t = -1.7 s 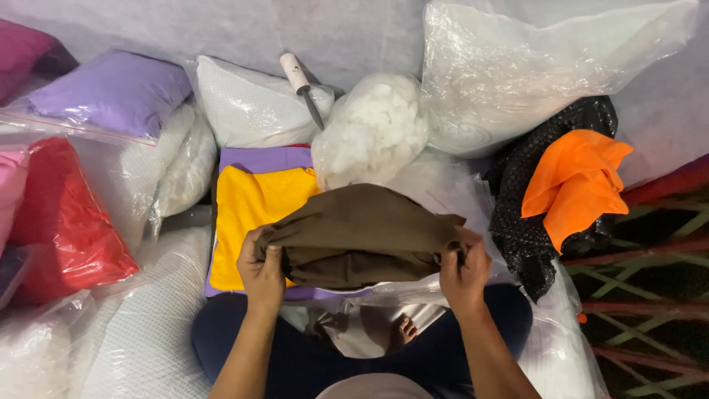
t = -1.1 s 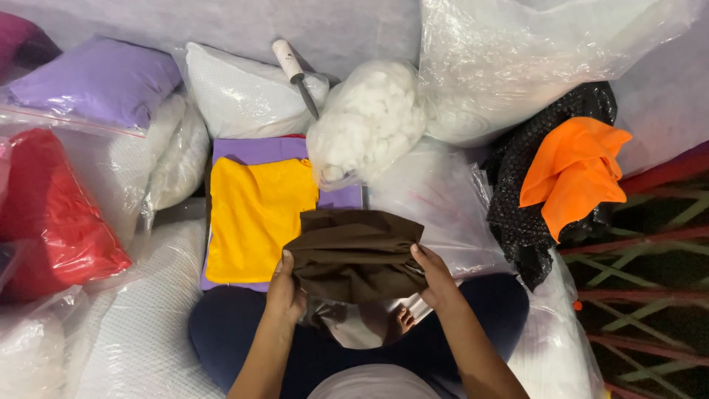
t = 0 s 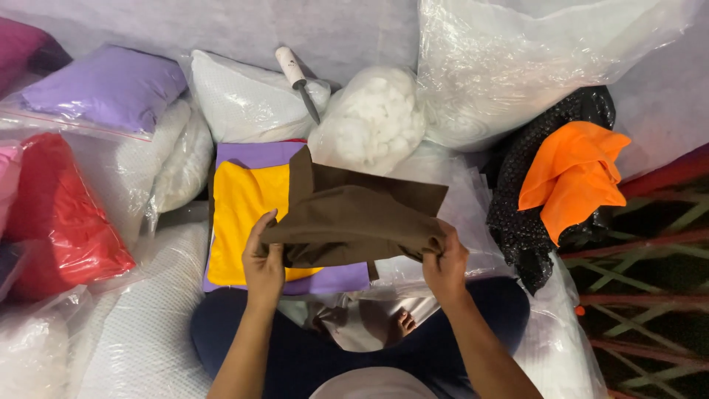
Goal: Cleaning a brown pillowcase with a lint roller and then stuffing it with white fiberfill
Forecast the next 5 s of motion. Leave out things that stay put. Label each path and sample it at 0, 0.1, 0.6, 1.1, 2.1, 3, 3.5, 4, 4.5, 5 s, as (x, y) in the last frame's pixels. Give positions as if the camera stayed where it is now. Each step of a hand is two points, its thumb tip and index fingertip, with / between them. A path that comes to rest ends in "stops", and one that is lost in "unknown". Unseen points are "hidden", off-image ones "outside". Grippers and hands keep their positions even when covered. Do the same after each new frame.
brown pillowcase: (354, 219) (357, 227) (354, 262) (357, 255) (364, 240) (362, 231) (356, 231) (359, 232) (368, 239) (363, 229)
left hand: (273, 233)/(274, 212) (291, 246)/(288, 226) (281, 252)/(289, 246) (261, 234)/(302, 232) (344, 231)/(349, 214) (306, 212)/(308, 205) (321, 235)/(321, 227) (305, 235)/(318, 228) (360, 236)/(354, 197) (300, 213)/(307, 209)
right hand: (429, 240)/(431, 222) (408, 245)/(417, 237) (411, 253)/(407, 245) (428, 238)/(423, 219) (391, 228)/(397, 201) (406, 189)/(421, 166) (398, 239)/(399, 237) (411, 210)/(412, 175) (377, 251)/(416, 239) (428, 207)/(434, 193)

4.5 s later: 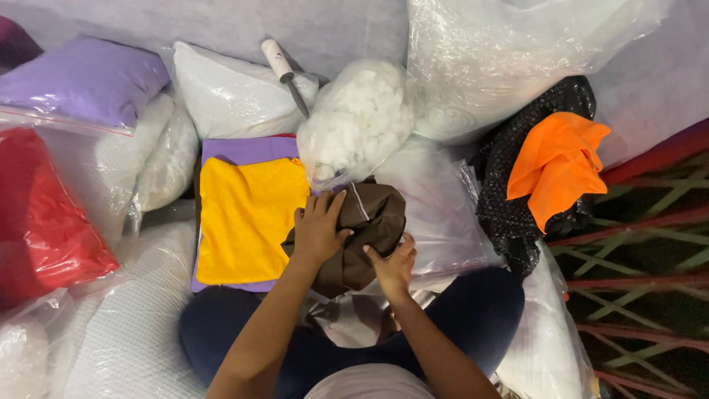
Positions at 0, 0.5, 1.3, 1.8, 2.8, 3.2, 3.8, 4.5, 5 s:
brown pillowcase: (357, 235) (352, 225) (353, 223) (358, 231) (350, 230) (345, 226) (344, 225) (343, 223) (332, 225)
left hand: (349, 233)/(343, 193) (288, 210)/(294, 206) (284, 203)/(292, 203) (319, 244)/(309, 223) (339, 254)/(335, 232) (341, 276)/(334, 255) (320, 246)/(322, 222) (319, 238)/(324, 229) unknown
right hand: (367, 247)/(405, 234) (416, 202)/(422, 188) (421, 212)/(418, 204) (384, 225)/(393, 209) (395, 204)/(405, 197) (360, 213)/(346, 203) (375, 235)/(363, 225) (374, 226)/(362, 216) (346, 148)/(353, 117)

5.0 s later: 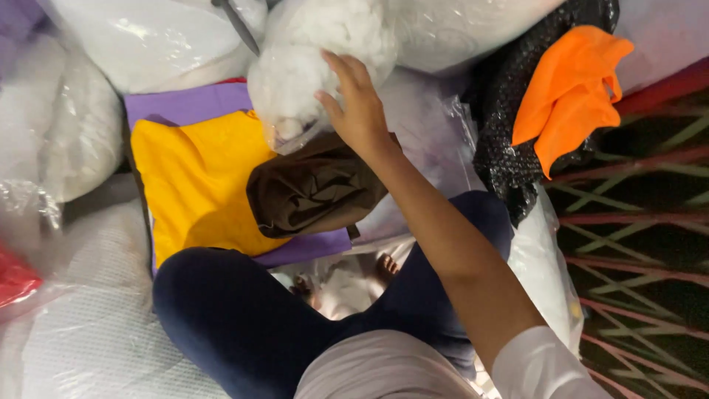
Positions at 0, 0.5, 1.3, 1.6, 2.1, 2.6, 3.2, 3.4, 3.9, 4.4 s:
white fiberfill clump: hidden (350, 75) (295, 185) (295, 185) (295, 185) (295, 185) (320, 176) (321, 184) (323, 184) (325, 193)
right hand: (320, 96)/(326, 54) (343, 80)/(349, 55) (336, 201)/(333, 176) (352, 126)/(358, 105) (374, 59)/(383, 28) (380, 66)/(382, 63) (351, 182)/(349, 175) (350, 182)/(347, 180) (348, 185)/(342, 161) (338, 201)/(327, 178)

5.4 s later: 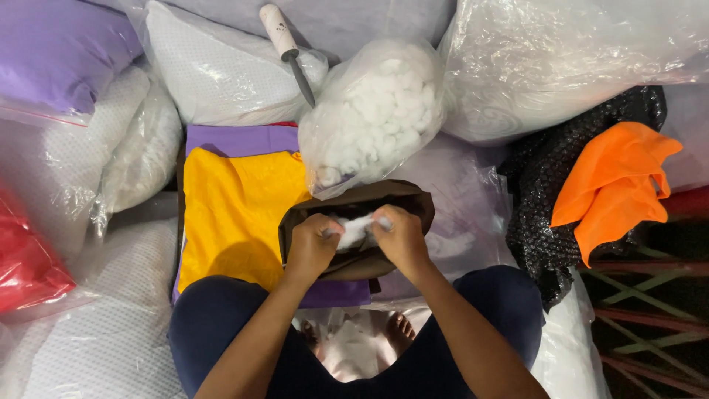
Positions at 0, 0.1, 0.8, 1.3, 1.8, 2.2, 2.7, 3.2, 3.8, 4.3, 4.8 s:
white fiberfill clump: (356, 231) (353, 222) (375, 212) (359, 216) (368, 224) (373, 227) (373, 227) (358, 226) (367, 226) (367, 226) (356, 225)
white fiberfill tuft: hidden hidden hidden hidden hidden hidden (374, 179) (356, 224) hidden hidden hidden
white fiberfill tuft: hidden hidden hidden hidden hidden hidden hidden hidden hidden (362, 198) (399, 200)
left hand: (338, 234)/(343, 230) (329, 232)/(335, 227) (321, 230)/(326, 218) (341, 235)/(346, 212) (360, 251)/(360, 227) (357, 234)/(360, 216) (354, 228)/(341, 192) (328, 230)/(329, 224) (355, 247)/(349, 209) (355, 236)/(343, 195) (335, 227)/(329, 216)
right hand: (376, 226)/(375, 219) (397, 214)/(397, 208) (399, 214)/(402, 200) (375, 223)/(372, 211) (388, 204)/(382, 197) (400, 113)/(419, 94) (383, 194)/(385, 186) (382, 227)/(384, 223) (403, 138)/(413, 115) (376, 209)/(373, 198) (405, 208)/(404, 199)

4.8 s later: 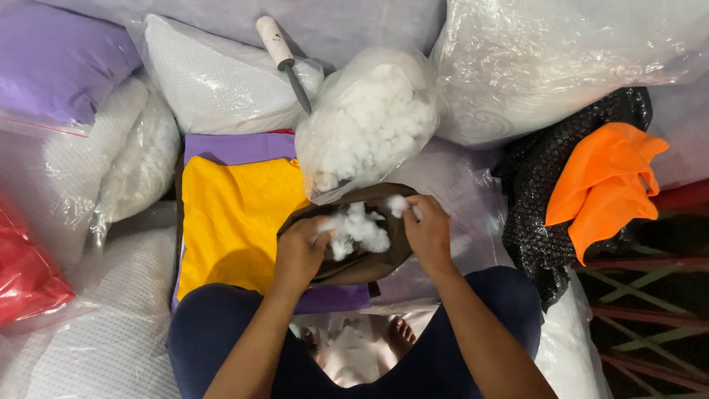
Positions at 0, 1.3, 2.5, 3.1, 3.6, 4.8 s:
white fiberfill clump: (354, 231) (356, 232) (356, 232) (356, 232) (340, 226) (344, 228)
white fiberfill tuft: hidden hidden (362, 169) (383, 170) (338, 220) hidden
left hand: (333, 233)/(327, 221) (310, 245)/(288, 217) (344, 248)/(349, 232) (341, 234)/(337, 212) (344, 235)/(336, 211) (341, 235)/(323, 219)
right hand: (403, 213)/(402, 203) (427, 218)/(423, 213) (354, 175)/(357, 155) (376, 167)/(379, 163) (352, 236)/(353, 224) (381, 220)/(375, 216)

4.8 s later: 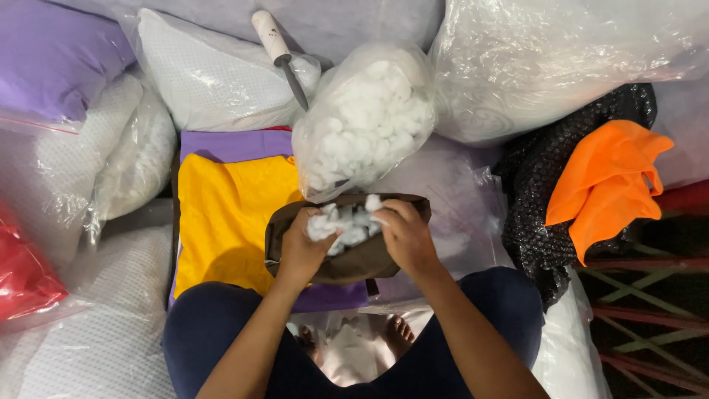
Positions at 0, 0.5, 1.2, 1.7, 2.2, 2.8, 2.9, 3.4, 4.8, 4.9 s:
white fiberfill clump: (345, 224) (348, 225) (352, 233) (346, 228) (352, 227) (341, 231) (352, 229) (344, 233) (366, 229) (366, 229)
white fiberfill tuft: hidden hidden hidden hidden hidden hidden hidden hidden (375, 140) (383, 152)
left hand: (341, 230)/(323, 214) (336, 233)/(335, 211) (332, 236)/(327, 225) (330, 238)/(331, 218) (314, 223)/(307, 220) (320, 240)/(319, 220) (318, 247)/(324, 224) (327, 235)/(326, 225) (339, 226)/(332, 199) (344, 227)/(327, 191)
right hand: (382, 215)/(376, 211) (358, 237)/(359, 219) (382, 246)/(378, 238) (365, 238)/(363, 231) (395, 208)/(392, 202) (344, 249)/(337, 235) (340, 255)/(337, 245) (357, 239)/(354, 228) (380, 145)/(382, 138) (388, 156)/(389, 153)

